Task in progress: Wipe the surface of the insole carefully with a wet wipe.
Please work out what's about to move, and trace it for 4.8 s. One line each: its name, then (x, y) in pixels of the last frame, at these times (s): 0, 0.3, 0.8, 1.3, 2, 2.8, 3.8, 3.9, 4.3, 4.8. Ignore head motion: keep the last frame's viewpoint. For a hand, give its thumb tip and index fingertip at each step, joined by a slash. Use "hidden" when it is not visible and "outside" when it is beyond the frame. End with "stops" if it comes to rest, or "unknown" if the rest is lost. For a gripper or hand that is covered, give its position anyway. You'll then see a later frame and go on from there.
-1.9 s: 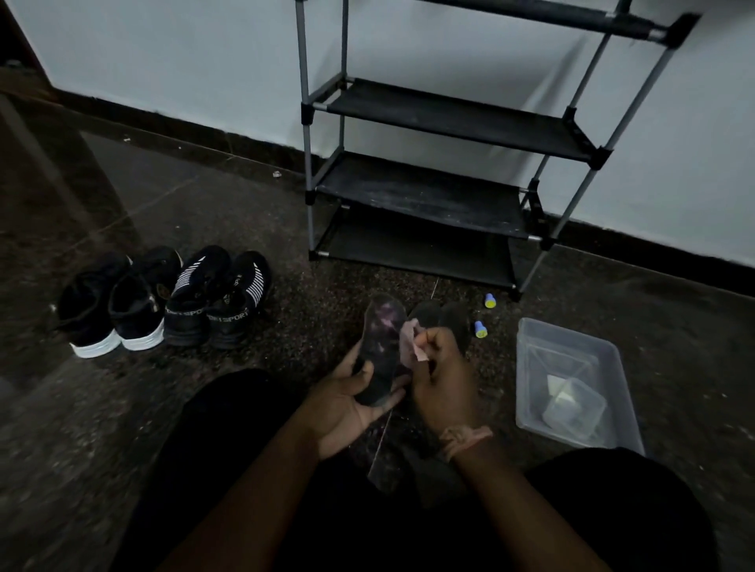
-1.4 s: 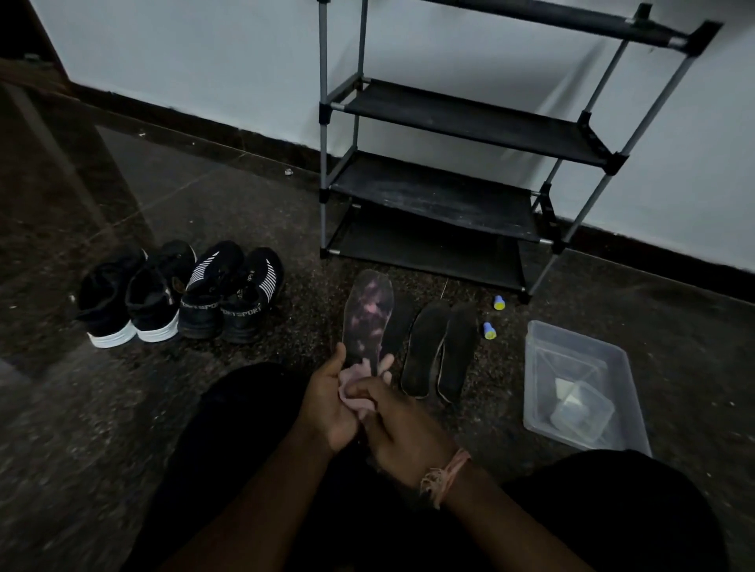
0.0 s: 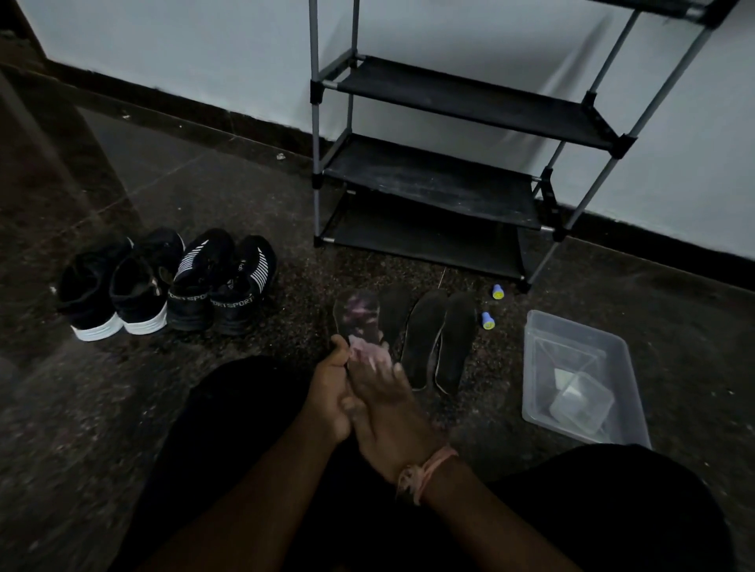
black insole with pink stains: (361, 334) (356, 325) (362, 344) (364, 334) (354, 315) (380, 342) (378, 333) (379, 336) (380, 354) (372, 345)
pinkish wet wipe: (369, 353) (365, 345) (386, 329) (418, 345) (364, 354) (392, 357) (378, 359) (367, 378) (396, 349) (419, 347)
left hand: (345, 337)/(382, 345) (340, 337)/(377, 342) (351, 336)/(390, 342) (378, 360)/(381, 333) (328, 319)/(385, 333) (353, 341)/(403, 350) (353, 342)/(400, 349) (350, 342)/(397, 349) (353, 339)/(402, 345) (379, 363)/(386, 335)
right hand: (351, 397)/(353, 353) (350, 396)/(348, 357) (376, 365)/(376, 332) (421, 340)/(421, 326) (370, 385)/(347, 349) (400, 354)/(392, 353) (385, 355)/(382, 365) (372, 373)/(366, 378) (400, 348)/(396, 357) (427, 339)/(427, 337)

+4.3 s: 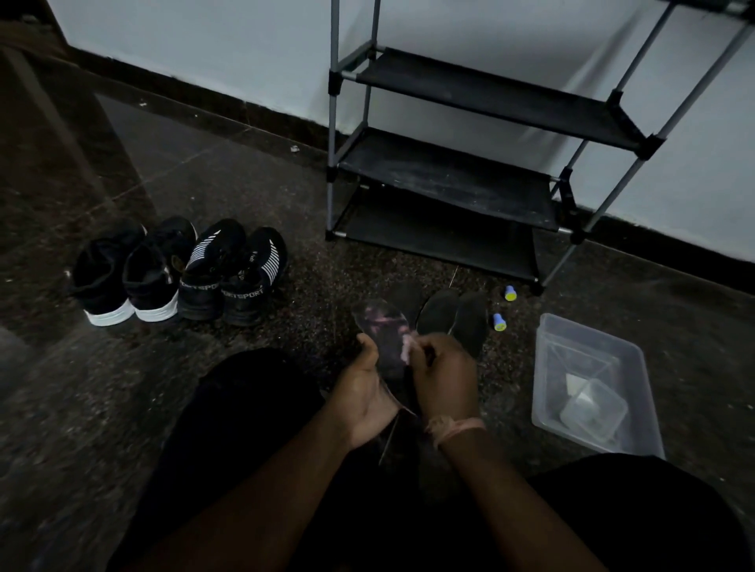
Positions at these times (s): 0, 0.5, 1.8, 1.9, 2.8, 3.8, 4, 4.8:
black insole with pink stains: (390, 351) (382, 342) (379, 367) (374, 353) (393, 374) (400, 385) (384, 348) (384, 370)
pinkish wet wipe: (407, 347) (431, 346) (405, 364) (378, 389) (412, 358) (416, 356) (385, 381) (409, 366)
left hand: (363, 335)/(412, 343) (389, 361)/(397, 332) (349, 334)/(403, 346) (343, 329)/(399, 343) (366, 339)/(415, 355) (372, 344)/(417, 358) (354, 335)/(403, 351) (354, 339)/(405, 348)
right hand: (411, 347)/(407, 355) (439, 338)/(439, 336) (404, 362)/(393, 366) (380, 390)/(368, 394) (411, 362)/(400, 361) (413, 357)/(407, 357) (380, 383)/(369, 381) (406, 368)/(394, 365)

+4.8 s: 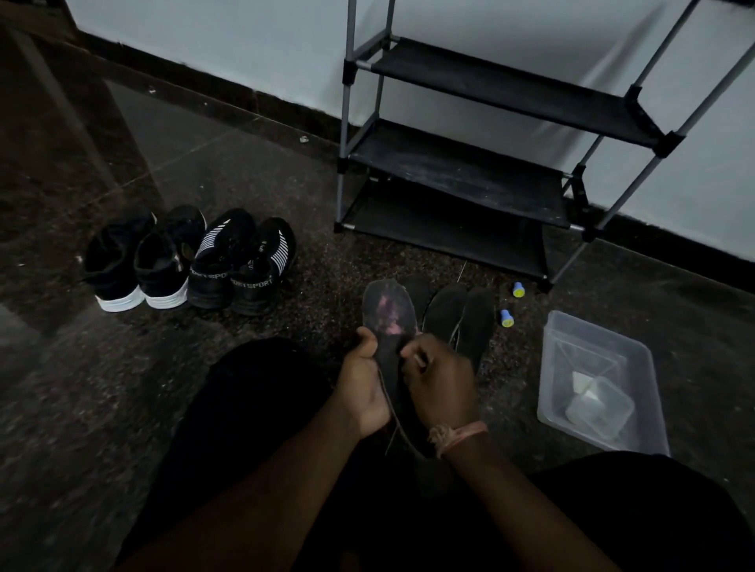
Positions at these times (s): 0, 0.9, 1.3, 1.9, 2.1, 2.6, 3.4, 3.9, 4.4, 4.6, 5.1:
black insole with pink stains: (393, 362) (392, 356) (408, 354) (413, 333) (413, 348) (409, 346) (391, 344) (417, 329) (403, 336) (418, 364) (410, 370)
pinkish wet wipe: (419, 359) (425, 349) (428, 340) (408, 353) (424, 347) (389, 379) (394, 382) (411, 350) (394, 365) (428, 326) (422, 334)
left hand: (363, 330)/(414, 341) (374, 327)/(407, 324) (397, 327)/(438, 339) (407, 337)/(431, 345) (418, 352)/(429, 351) (383, 332)/(423, 348) (362, 323)/(405, 339) (392, 328)/(419, 327) (384, 327)/(413, 340) (402, 341)/(425, 342) (398, 343)/(424, 345)
right hand: (416, 360)/(405, 358) (428, 351)/(426, 331) (428, 335)/(438, 334) (414, 361)/(403, 350) (428, 347)/(425, 349) (391, 378)/(385, 384) (389, 384)/(390, 394) (409, 360)/(408, 349) (399, 368)/(386, 354) (437, 334)/(429, 323) (430, 342)/(418, 337)

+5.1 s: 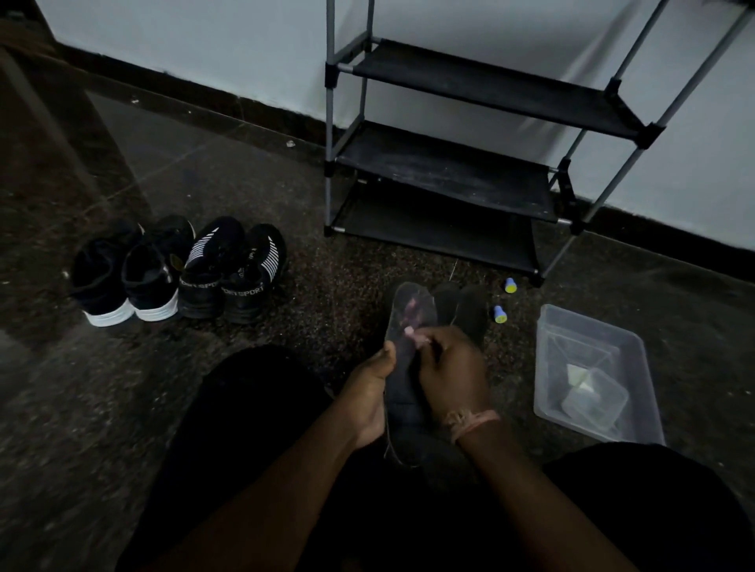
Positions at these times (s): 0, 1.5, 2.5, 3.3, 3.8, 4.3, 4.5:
black insole with pink stains: (405, 372) (398, 364) (396, 342) (402, 343) (399, 354) (399, 364) (411, 368)
pinkish wet wipe: (414, 335) (410, 351) (386, 363) (391, 365) (403, 344) (409, 349) (423, 320)
left hand: (391, 346)/(417, 346) (381, 330)/(411, 325) (373, 336)/(414, 345) (377, 339)/(412, 348) (382, 343)/(416, 346) (380, 341)/(420, 346) (382, 329)/(421, 335)
right hand: (423, 343)/(410, 338) (417, 351)/(412, 336) (398, 369)/(378, 365) (400, 370)/(386, 376) (411, 354)/(402, 357) (412, 358)/(406, 366) (428, 327)/(420, 330)

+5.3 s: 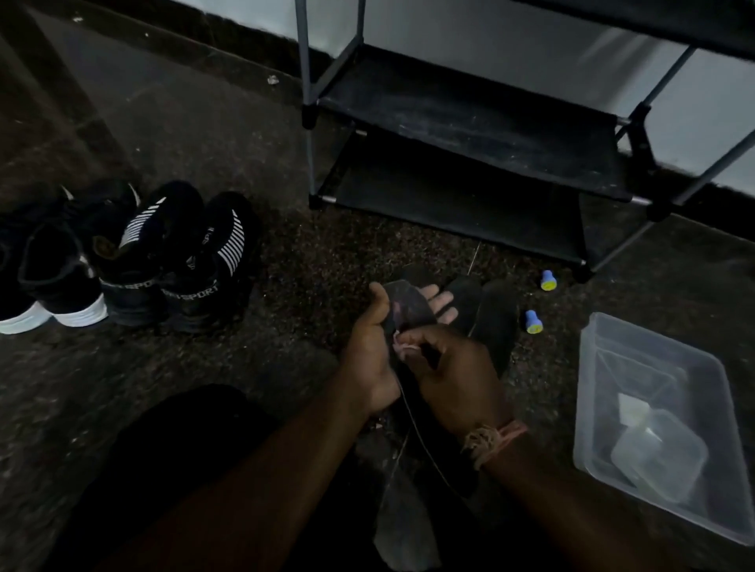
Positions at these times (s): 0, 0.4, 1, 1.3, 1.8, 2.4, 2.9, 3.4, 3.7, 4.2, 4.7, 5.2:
black insole with pink stains: (412, 375) (417, 368) (404, 324) (403, 322) (438, 379) (420, 392) (398, 313) (429, 398) (442, 400) (440, 411) (413, 410) (410, 395)
pinkish wet wipe: (403, 347) (415, 333) (395, 350) (399, 350) (439, 319) (408, 356) (403, 346) (417, 335) (441, 311) (431, 323) (407, 348) (434, 342)
left hand: (378, 285)/(432, 298) (387, 288)/(443, 297) (375, 290)/(423, 297) (375, 288)/(422, 297) (394, 291)/(445, 300) (395, 295)/(443, 308) (379, 270)/(415, 282) (391, 291)/(442, 299) (411, 300)/(451, 305) (412, 302)/(447, 316) (388, 293)/(433, 304) (381, 283)/(429, 289)
right hand: (407, 345)/(396, 338) (419, 331)/(411, 329) (400, 350)/(393, 352) (403, 348)/(397, 352) (447, 323)/(437, 323) (417, 356)/(403, 351) (404, 341)/(391, 337) (421, 332)/(405, 324) (447, 317)/(436, 308) (430, 321)/(418, 317) (412, 347)/(402, 356) (435, 335)/(431, 339)

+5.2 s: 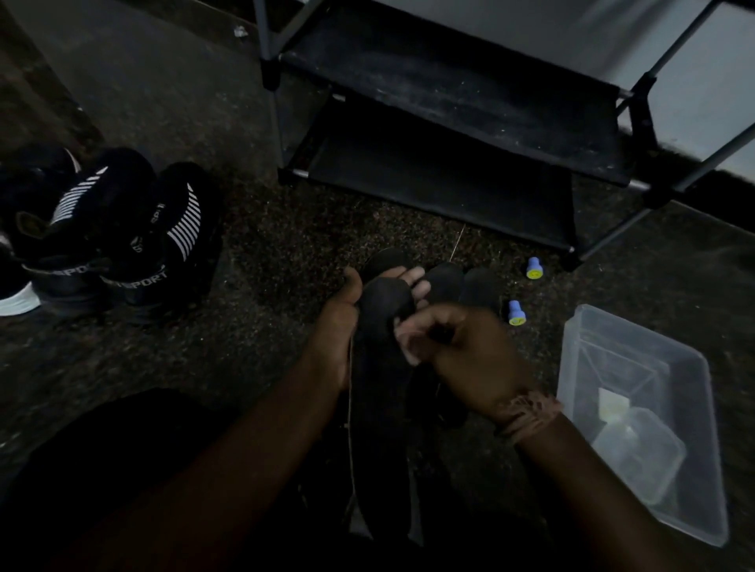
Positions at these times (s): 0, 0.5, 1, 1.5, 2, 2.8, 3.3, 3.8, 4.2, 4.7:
black insole with pink stains: (380, 395) (389, 389) (358, 376) (402, 313) (396, 314) (410, 320) (408, 313) (410, 307) (418, 335) (402, 358)
pinkish wet wipe: (405, 342) (405, 324) (371, 370) (412, 340) (439, 304) (412, 311) (373, 340) (384, 333) (442, 296) (447, 295)
left hand: (351, 272)/(405, 278) (399, 282)/(431, 293) (359, 271)/(397, 266) (375, 257)/(411, 257) (402, 302)/(429, 304) (412, 301)/(441, 314) (394, 295)/(418, 309) (397, 296)/(405, 305) (420, 303)/(446, 301) (398, 278)/(436, 296)
right hand: (407, 334)/(401, 340) (409, 324)/(400, 318) (370, 360)/(365, 355) (407, 332)/(411, 344) (449, 286)/(465, 287) (416, 308)/(413, 321) (377, 345)/(371, 358) (388, 335)/(385, 345) (449, 298)/(442, 300) (441, 303)/(438, 279)

